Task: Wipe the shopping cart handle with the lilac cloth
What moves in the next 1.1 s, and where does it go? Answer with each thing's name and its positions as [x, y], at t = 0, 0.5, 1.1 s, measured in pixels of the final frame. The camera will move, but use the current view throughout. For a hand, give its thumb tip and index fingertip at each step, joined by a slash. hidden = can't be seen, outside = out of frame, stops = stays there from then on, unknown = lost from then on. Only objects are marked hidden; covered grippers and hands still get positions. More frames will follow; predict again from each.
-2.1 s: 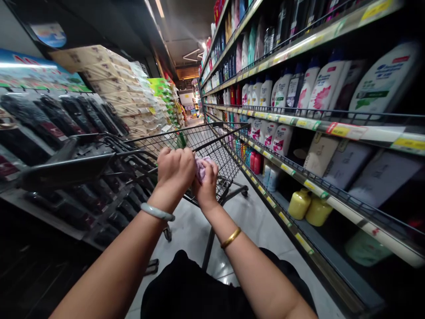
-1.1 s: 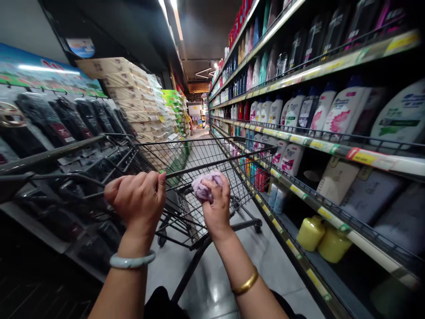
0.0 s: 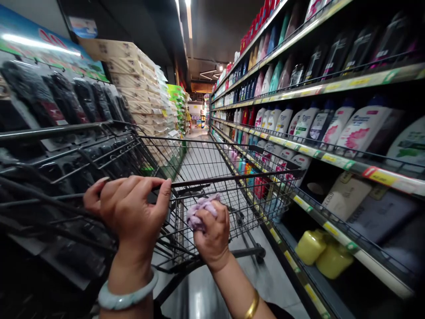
black wire shopping cart: [176, 191] [175, 196] [187, 188]
lilac cloth: [203, 212] [216, 207] [241, 202]
left hand: [165, 182]/[161, 187] [190, 181]/[189, 179] [207, 188]/[210, 176]
right hand: [204, 220]/[196, 210] [218, 216]/[211, 207] [238, 204]/[237, 198]

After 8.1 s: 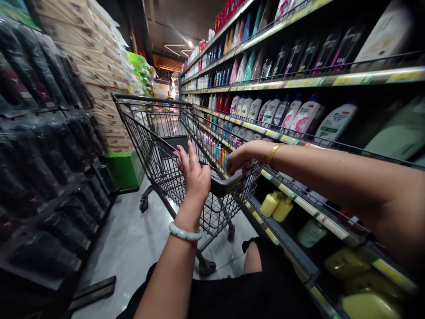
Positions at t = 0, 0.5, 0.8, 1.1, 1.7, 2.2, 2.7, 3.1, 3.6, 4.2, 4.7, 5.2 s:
black wire shopping cart: [189, 164] [189, 161] [187, 163] [186, 163] [186, 163] [203, 156] [213, 165] [216, 167] [220, 166] [222, 165] [223, 164] [216, 160]
lilac cloth: hidden [231, 174] [231, 172] [232, 171] [226, 168] [224, 181] [209, 200] [234, 187] [239, 187] [242, 186] [233, 189] [228, 191]
left hand: [202, 167]/[190, 142] [185, 166]/[173, 141] [200, 165]/[201, 149] [210, 170]/[202, 184] [207, 168]/[202, 183] [201, 164]/[192, 184] [205, 165]/[194, 186] [205, 166]/[194, 187] [206, 166]/[195, 186] [203, 167]/[192, 185] [218, 167]/[201, 177] [225, 167]/[204, 182]
right hand: [227, 181]/[224, 177] [225, 168]/[226, 171] [232, 166]/[234, 166] [230, 175]/[227, 174] [222, 183]/[221, 173] [218, 194]/[217, 184] [197, 216]/[188, 211] [232, 190]/[230, 183] [241, 187]/[240, 182] [244, 187]/[242, 183] [230, 195]/[229, 188] [228, 193]/[227, 186]

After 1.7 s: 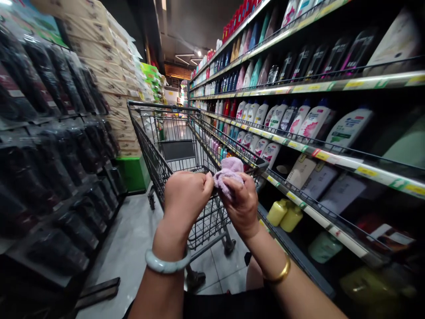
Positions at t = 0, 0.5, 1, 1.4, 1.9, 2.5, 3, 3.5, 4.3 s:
black wire shopping cart: [189, 168] [207, 161] [216, 171] [219, 173] [224, 172] [225, 171] [226, 170] [219, 166] [212, 166]
lilac cloth: [229, 175] [226, 188] [212, 207] [238, 194] [243, 194] [246, 193] [236, 196] [231, 198] [245, 188]
left hand: [209, 174]/[205, 189] [204, 169]/[195, 189] [208, 171]/[197, 192] [208, 172]/[196, 192] [209, 172]/[198, 192] [206, 173]/[194, 191] [221, 173]/[203, 183] [229, 173]/[207, 188] [220, 172]/[207, 186]
right hand: [224, 190]/[223, 180] [220, 201]/[219, 191] [198, 223]/[190, 217] [236, 197]/[234, 190] [246, 194]/[244, 188] [248, 194]/[246, 189] [233, 201]/[232, 195] [231, 200]/[230, 192] [245, 185]/[246, 179]

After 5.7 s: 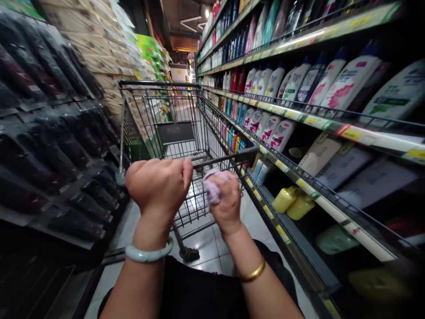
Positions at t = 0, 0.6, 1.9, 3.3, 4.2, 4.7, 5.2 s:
black wire shopping cart: [181, 152] [189, 152] [182, 153] [197, 152] [198, 152] [195, 153] [194, 157]
lilac cloth: [214, 184] [223, 181] [211, 189] [232, 184] [232, 197] [240, 180] [225, 185]
left hand: [189, 160]/[180, 179] [191, 154]/[182, 171] [169, 148]/[164, 167] [185, 147]/[177, 166] [165, 149]/[164, 157] [235, 155]/[216, 163] [211, 159]/[193, 175]
right hand: [220, 188]/[217, 174] [221, 187]/[219, 175] [212, 196]/[210, 182] [233, 188]/[234, 175] [234, 182]/[237, 177] [242, 173]/[243, 168] [227, 175]/[231, 169]

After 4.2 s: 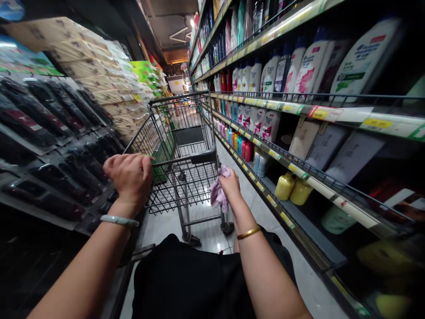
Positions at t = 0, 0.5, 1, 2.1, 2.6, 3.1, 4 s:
black wire shopping cart: [181, 155] [176, 156] [173, 159] [171, 163] [168, 166] stops
lilac cloth: [220, 188] [219, 172] [207, 178] [205, 183] [208, 183] [209, 187] [204, 187]
left hand: [152, 157]/[155, 163] [207, 153]/[197, 161] [186, 158]/[177, 173] [167, 171]/[160, 189] [161, 176]/[152, 196] [158, 181]/[154, 200] [150, 177]/[149, 194]
right hand: [220, 175]/[223, 171] [219, 166]/[220, 162] [207, 170]/[211, 164] [205, 178]/[208, 168] [210, 171]/[210, 165] [211, 176]/[209, 172] [205, 178]/[204, 172]

